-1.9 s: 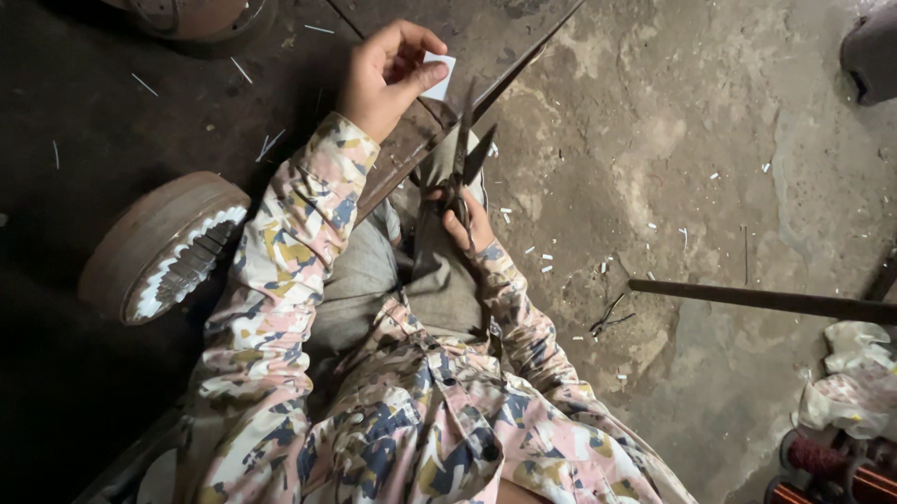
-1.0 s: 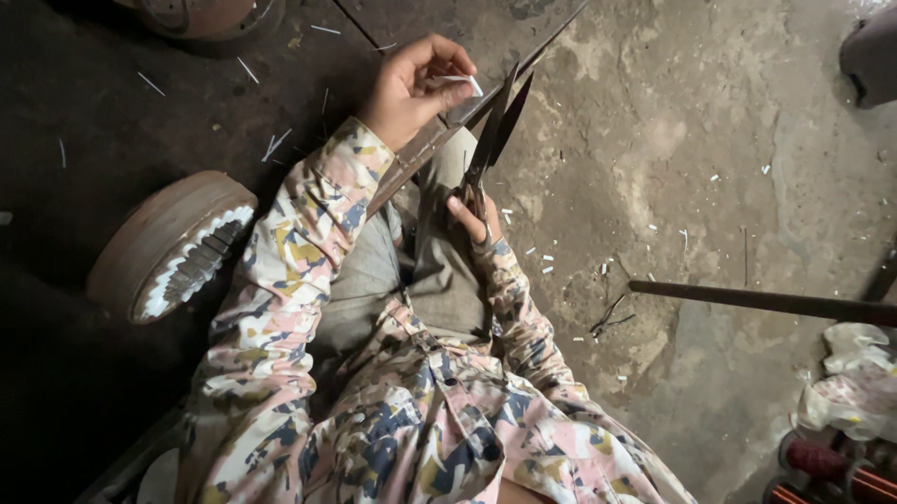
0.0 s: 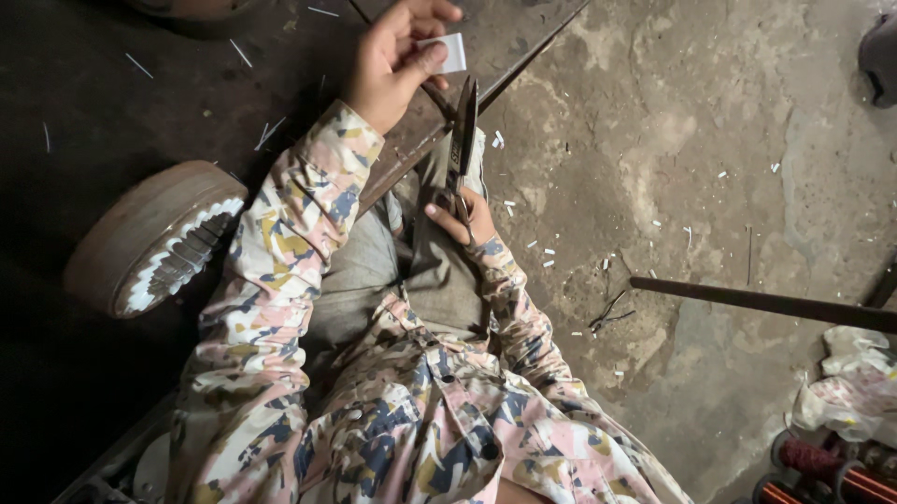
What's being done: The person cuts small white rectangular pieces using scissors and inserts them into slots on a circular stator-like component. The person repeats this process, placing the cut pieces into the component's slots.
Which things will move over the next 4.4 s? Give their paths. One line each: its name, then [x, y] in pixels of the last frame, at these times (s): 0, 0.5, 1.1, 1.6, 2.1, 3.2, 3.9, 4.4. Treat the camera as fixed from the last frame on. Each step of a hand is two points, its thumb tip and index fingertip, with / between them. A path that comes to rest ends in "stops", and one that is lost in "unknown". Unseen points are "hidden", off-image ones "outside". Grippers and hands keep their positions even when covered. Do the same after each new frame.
large metal scissors: [460, 165] [457, 161] [456, 162] [460, 166] [460, 171] [457, 169] [455, 171] [443, 175]
small white paper piece: [444, 55] [459, 80] [455, 83] [457, 87] [457, 90] [457, 88] [444, 90] [449, 94]
left hand: [447, 52]/[454, 30] [460, 74]/[465, 68] [453, 76]/[460, 68] [459, 78]/[463, 70] [454, 81]/[465, 74] [459, 85]/[469, 77] [453, 90]/[462, 79] [449, 90]/[466, 81]

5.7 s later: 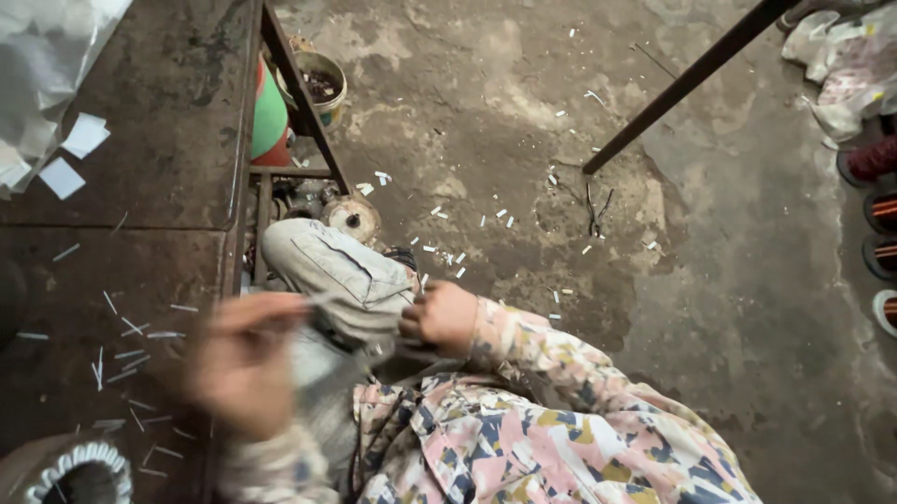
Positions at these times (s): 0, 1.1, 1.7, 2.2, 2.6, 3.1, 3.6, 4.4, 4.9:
small white paper piece: [317, 300] [405, 300] [393, 299] [387, 294] [391, 300] [384, 313] [322, 370] outside hidden
round slotted metal stator: [63, 476] [63, 476] [63, 476] [63, 476] [63, 476] [63, 476] [63, 476] [44, 499] [79, 459]
left hand: [288, 307]/[274, 301] [387, 309]/[382, 300] [385, 312]/[379, 312] [378, 309]/[373, 308] [384, 311]/[378, 312] [381, 320]/[377, 327] [327, 373]/[324, 384] outside outside
right hand: [416, 348]/[418, 329] [425, 295]/[419, 285] [410, 296]/[404, 286] [405, 288]/[397, 282] [399, 291]/[399, 288] [379, 301]/[374, 299] [319, 366]/[322, 365] [98, 501]/[81, 494] [125, 487]/[85, 496]

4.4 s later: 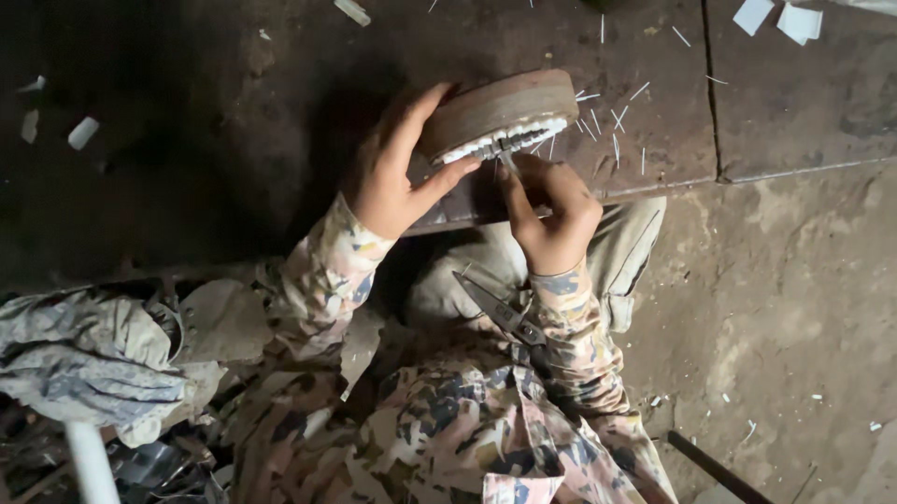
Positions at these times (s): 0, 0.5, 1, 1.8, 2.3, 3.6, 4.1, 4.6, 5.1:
small white paper piece: [506, 161] hidden hidden [537, 171] [531, 166] hidden hidden hidden hidden
round slotted metal stator: [498, 119] [504, 121] [462, 81] [460, 91] [458, 94] [464, 88] [458, 92] [466, 96] [446, 90]
left hand: [478, 157]/[447, 73] [473, 160]/[448, 85] [467, 150]/[465, 94] [468, 161]/[482, 104] [466, 164]/[470, 94] [471, 160]/[478, 94] [465, 165]/[473, 99] [478, 164]/[488, 104] [374, 97]/[374, 53]
right hand: [508, 172]/[518, 159] [512, 187]/[516, 163] [516, 165]/[535, 144] [521, 208]/[543, 195] [524, 198]/[540, 184] [538, 169]/[566, 180] [530, 181]/[555, 184] stops

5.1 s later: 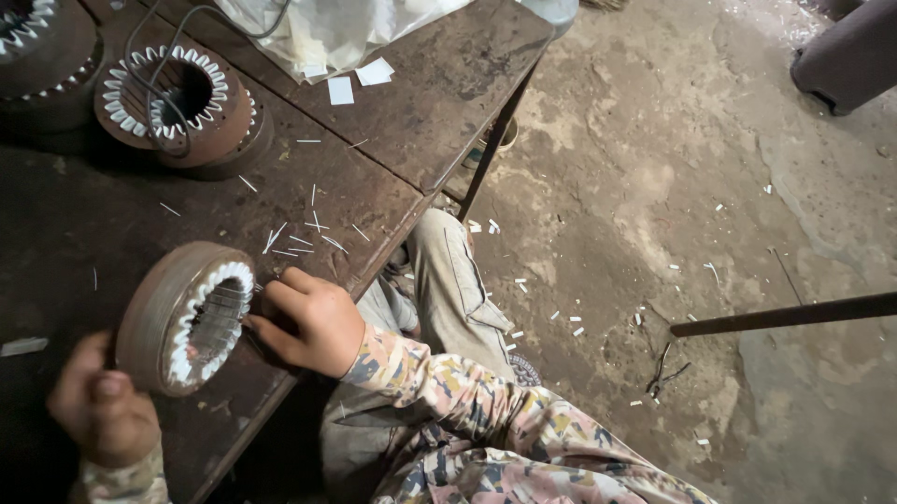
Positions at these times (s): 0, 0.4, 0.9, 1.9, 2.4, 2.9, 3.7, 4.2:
round slotted metal stator: [186, 318] [171, 357] [168, 360] [182, 337] [181, 333] [184, 326] [177, 332] [176, 333]
left hand: [134, 375]/[112, 348] [78, 381]/[123, 360] [88, 365]/[114, 349] [83, 366]/[106, 364] [170, 374]/[96, 366] [163, 368]/[107, 344] stops
right hand: [251, 326]/[275, 315] [241, 338]/[272, 310] [218, 343]/[254, 316] [244, 312]/[267, 272] [243, 312]/[266, 271] [246, 307]/[270, 267] [243, 312]/[264, 271] [243, 314]/[264, 276]

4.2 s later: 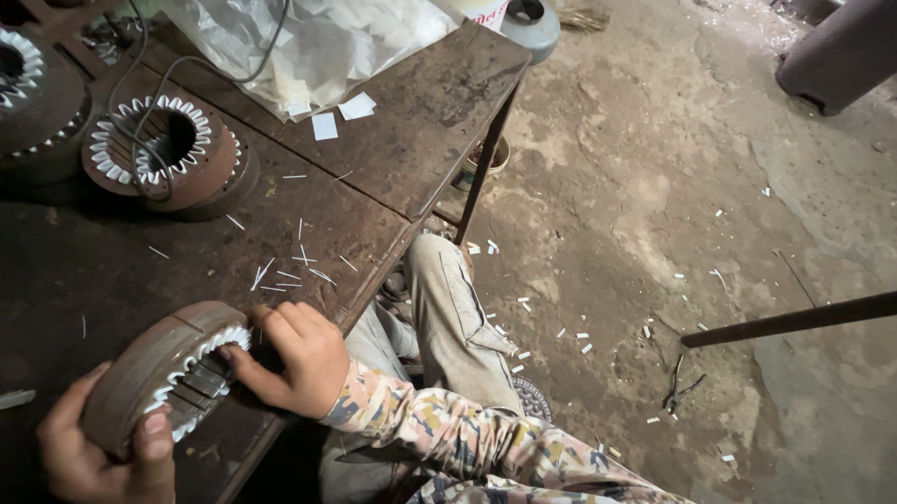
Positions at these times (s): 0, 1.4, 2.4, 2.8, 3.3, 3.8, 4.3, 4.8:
left hand: [158, 411]/[102, 390] [165, 418]/[111, 370] [162, 418]/[93, 404] [161, 423]/[95, 409] [160, 425]/[98, 409] [159, 423]/[91, 399] [158, 423]/[93, 404] [159, 426]/[93, 406]

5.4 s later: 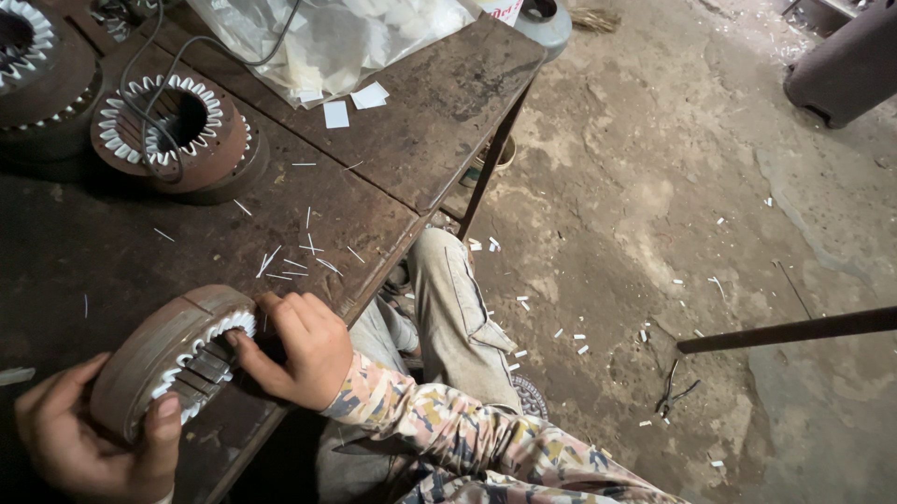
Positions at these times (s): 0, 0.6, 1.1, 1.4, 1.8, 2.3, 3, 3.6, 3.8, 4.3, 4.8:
large metal scissors: [367, 445] [367, 445] [367, 445] [367, 445] [367, 445] [367, 445] [417, 435] [440, 429] [450, 424] [491, 393] [482, 297]
round slotted metal stator: [174, 361] [173, 362] [173, 362] [175, 362] [177, 360] [177, 363] [166, 362] [168, 391] stops
small white paper piece: [335, 113] [335, 113] [335, 113] [335, 113] [335, 113] [335, 113] [335, 113] [335, 113] [335, 113] [335, 113] [380, 166]
left hand: [168, 406]/[100, 384] [166, 401]/[99, 383] [168, 403]/[106, 386] [168, 401]/[102, 381] [172, 398]/[101, 370] [173, 396]/[106, 375] [135, 433]/[49, 403] [408, 323]/[390, 291] [414, 190]/[365, 147] [440, 197]/[366, 146] [446, 205]/[394, 168]

